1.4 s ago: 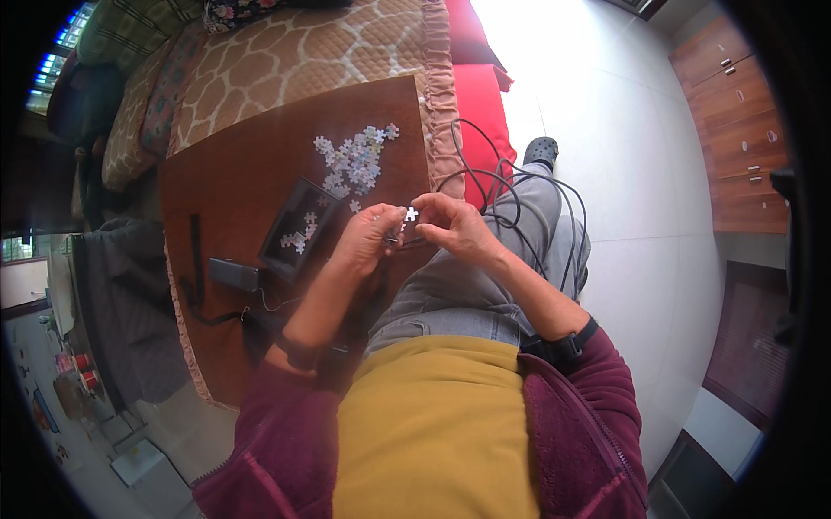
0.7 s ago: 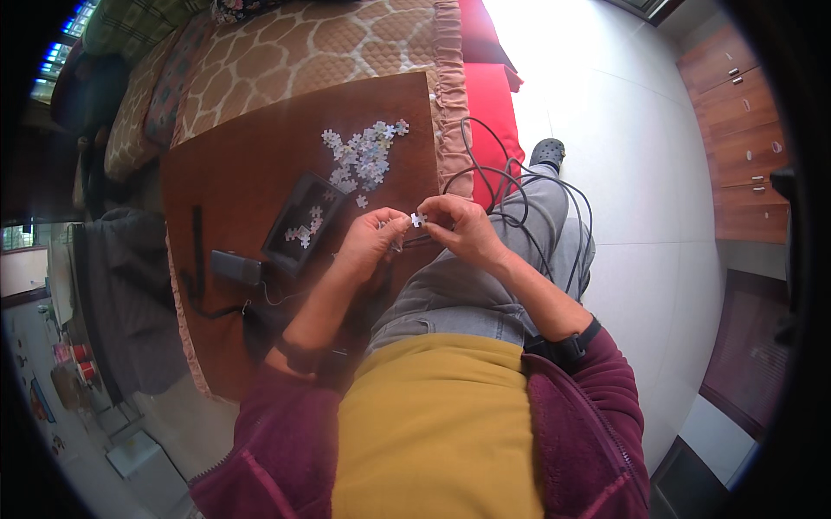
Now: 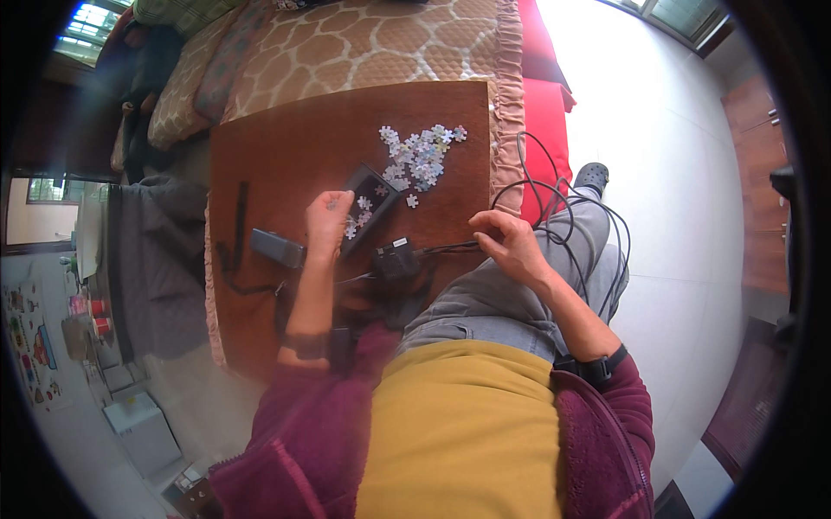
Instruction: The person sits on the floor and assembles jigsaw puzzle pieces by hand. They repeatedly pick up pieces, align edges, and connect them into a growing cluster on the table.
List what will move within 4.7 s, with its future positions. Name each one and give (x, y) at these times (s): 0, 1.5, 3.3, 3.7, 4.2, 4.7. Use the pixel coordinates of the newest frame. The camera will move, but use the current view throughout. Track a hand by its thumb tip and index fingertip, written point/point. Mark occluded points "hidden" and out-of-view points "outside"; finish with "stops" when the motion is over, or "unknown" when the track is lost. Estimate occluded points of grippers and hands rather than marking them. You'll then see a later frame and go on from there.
handful of jigsaw pieces: hidden (445, 240) hidden (414, 219) (449, 234) (452, 236)
left hand: (352, 191)/(353, 199) (451, 207)/(459, 214) (359, 189)/(354, 195) (408, 187)/(431, 196) (445, 204)/(465, 208) (450, 209)/(469, 211)
right hand: (478, 235)/(475, 223) (493, 213)/(493, 219) unknown

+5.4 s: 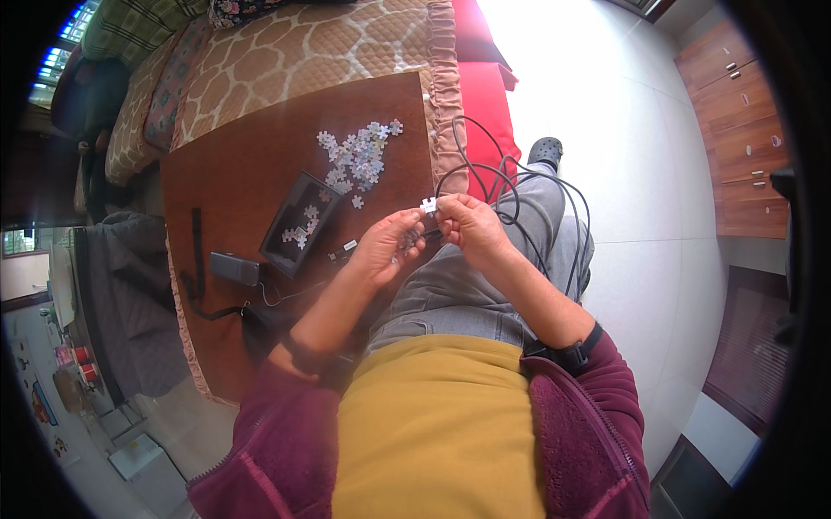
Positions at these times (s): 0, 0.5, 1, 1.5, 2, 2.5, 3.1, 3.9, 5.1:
handful of jigsaw pieces: (408, 241) (414, 238) (408, 229) (403, 221) (399, 214) hidden hidden hidden (401, 231)
pale jigsaw piece: (428, 205) (424, 211) (312, 204) hidden hidden hidden hidden hidden hidden
pale jigsaw piece: hidden hidden (420, 221) (420, 221) (418, 212) (418, 206) (430, 206) (315, 194) hidden
left hand: (413, 215)/(419, 215) (418, 217)/(421, 217) (303, 204)/(302, 205) (417, 225)/(419, 213) (415, 217)/(410, 213) (410, 208)/(409, 211) (412, 210)/(416, 216) (310, 197)/(310, 201) (395, 205)/(416, 201)
right hand: (440, 200)/(442, 207) (435, 206)/(436, 212) (432, 208)/(434, 214) (444, 207)/(444, 209) (444, 204)/(445, 206) (429, 213)/(427, 213) (437, 209)/(437, 214) (431, 215)/(433, 222) (427, 228)/(430, 215)

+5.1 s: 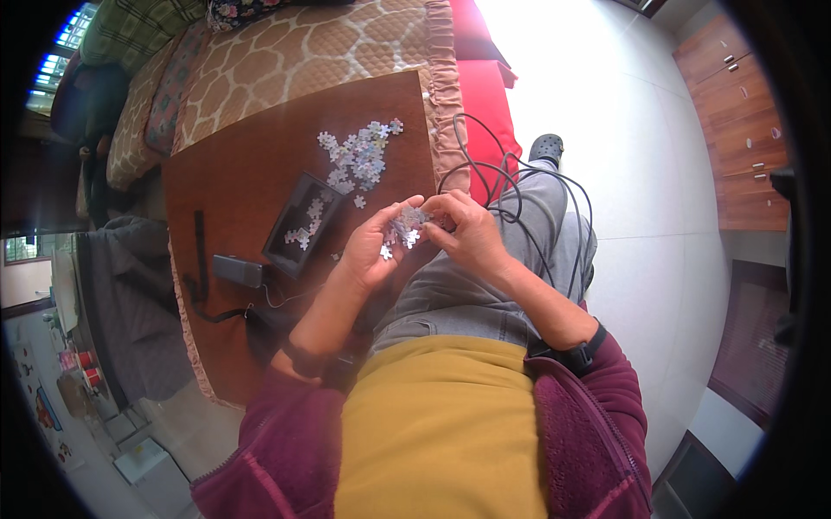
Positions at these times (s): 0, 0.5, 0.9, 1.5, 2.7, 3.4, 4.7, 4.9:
handful of jigsaw pieces: (404, 230) (408, 233) (412, 235) hidden (391, 217) (407, 216) hidden hidden
pale jigsaw piece: hidden (424, 219) (423, 214) (399, 204) hidden hidden hidden hidden
pale jigsaw piece: hidden hidden hidden hidden hidden hidden (343, 197) (320, 202)
left hand: (396, 203)/(418, 199) (400, 203)/(421, 202) (409, 205)/(420, 214) (390, 203)/(389, 212) (364, 187)/(401, 181) (376, 191)/(414, 178) (343, 199)/(343, 204) (317, 200)/(316, 204)

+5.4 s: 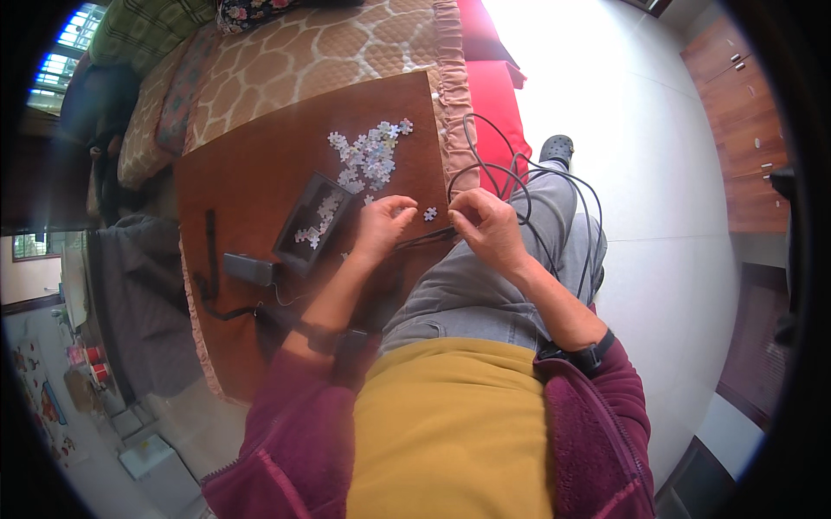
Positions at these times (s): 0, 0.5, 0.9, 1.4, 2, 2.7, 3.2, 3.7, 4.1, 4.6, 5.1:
handful of jigsaw pieces: hidden hidden hidden (409, 212) (416, 227) (419, 225) (419, 226) (407, 217) (399, 216) (423, 229) hidden
pale jigsaw piece: (430, 214) (430, 214) (429, 211) (436, 215) (447, 221) (449, 209) (445, 215) (429, 204) (420, 201) (448, 213) (442, 217)
left hand: (412, 208)/(412, 203) (433, 218)/(431, 207) (429, 217)/(424, 205) (426, 212)/(419, 210) (439, 231)/(433, 225) (441, 226)/(435, 199) (442, 226)/(439, 206) (426, 215)/(423, 196) (419, 211)/(414, 194) (443, 226)/(438, 210) (430, 217)/(431, 219)

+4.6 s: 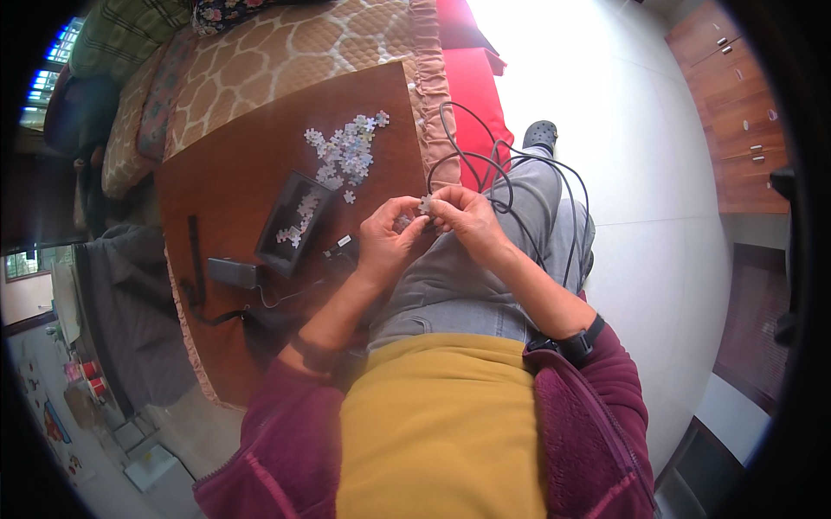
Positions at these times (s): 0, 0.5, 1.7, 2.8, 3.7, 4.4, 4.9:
pale jigsaw piece: (426, 205) (420, 209) (433, 231) (429, 198) (416, 194) (295, 190) hidden
left hand: (424, 218)/(418, 202) (410, 210)/(411, 212) (422, 226)/(418, 230) (421, 200)/(424, 205) (411, 200)/(411, 204) (289, 195)/(290, 196) (258, 203)/(260, 203)
right hand: (430, 202)/(428, 202) (433, 209)/(430, 208) (428, 215)/(425, 216) (440, 196)/(441, 197) (440, 196)/(441, 198) (433, 205)/(434, 204) (387, 229)/(377, 225)

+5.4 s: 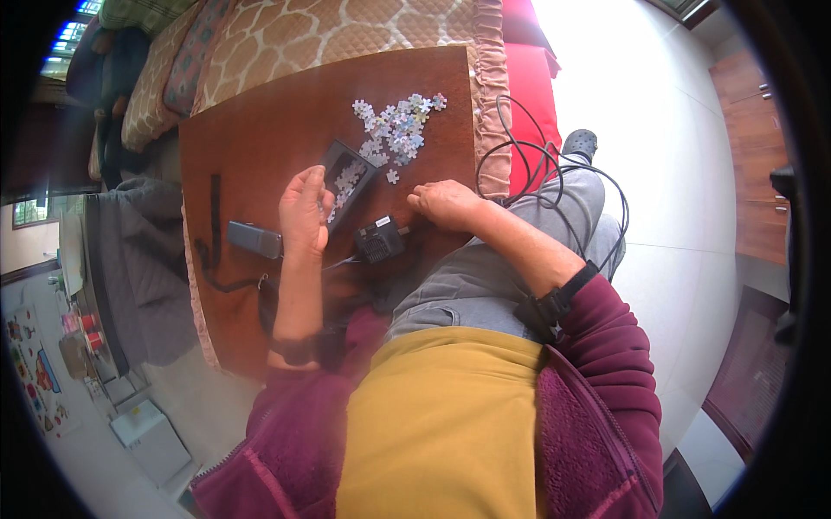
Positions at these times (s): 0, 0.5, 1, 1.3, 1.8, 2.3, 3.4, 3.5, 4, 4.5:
pale jigsaw piece: (440, 210) (448, 211) (447, 202) (453, 206) (455, 224) (465, 209) (434, 189) (417, 181) hidden hidden
left hand: (319, 170)/(322, 170) (433, 203)/(441, 209) (440, 204)/(439, 209) (443, 206)/(444, 212) (452, 217)/(449, 218) (459, 213)/(458, 215) (425, 190)/(424, 191) (406, 181)/(406, 183) (353, 166)/(359, 173) (422, 183)/(455, 178)
right hand: (425, 209)/(422, 204) (465, 210)/(466, 209) (457, 225)/(461, 199) (457, 224)/(465, 204) (461, 219)/(457, 210) (474, 200)/(472, 200) (473, 203)/(472, 195) (473, 203)/(472, 195) (473, 203)/(472, 196) (464, 219)/(466, 198)

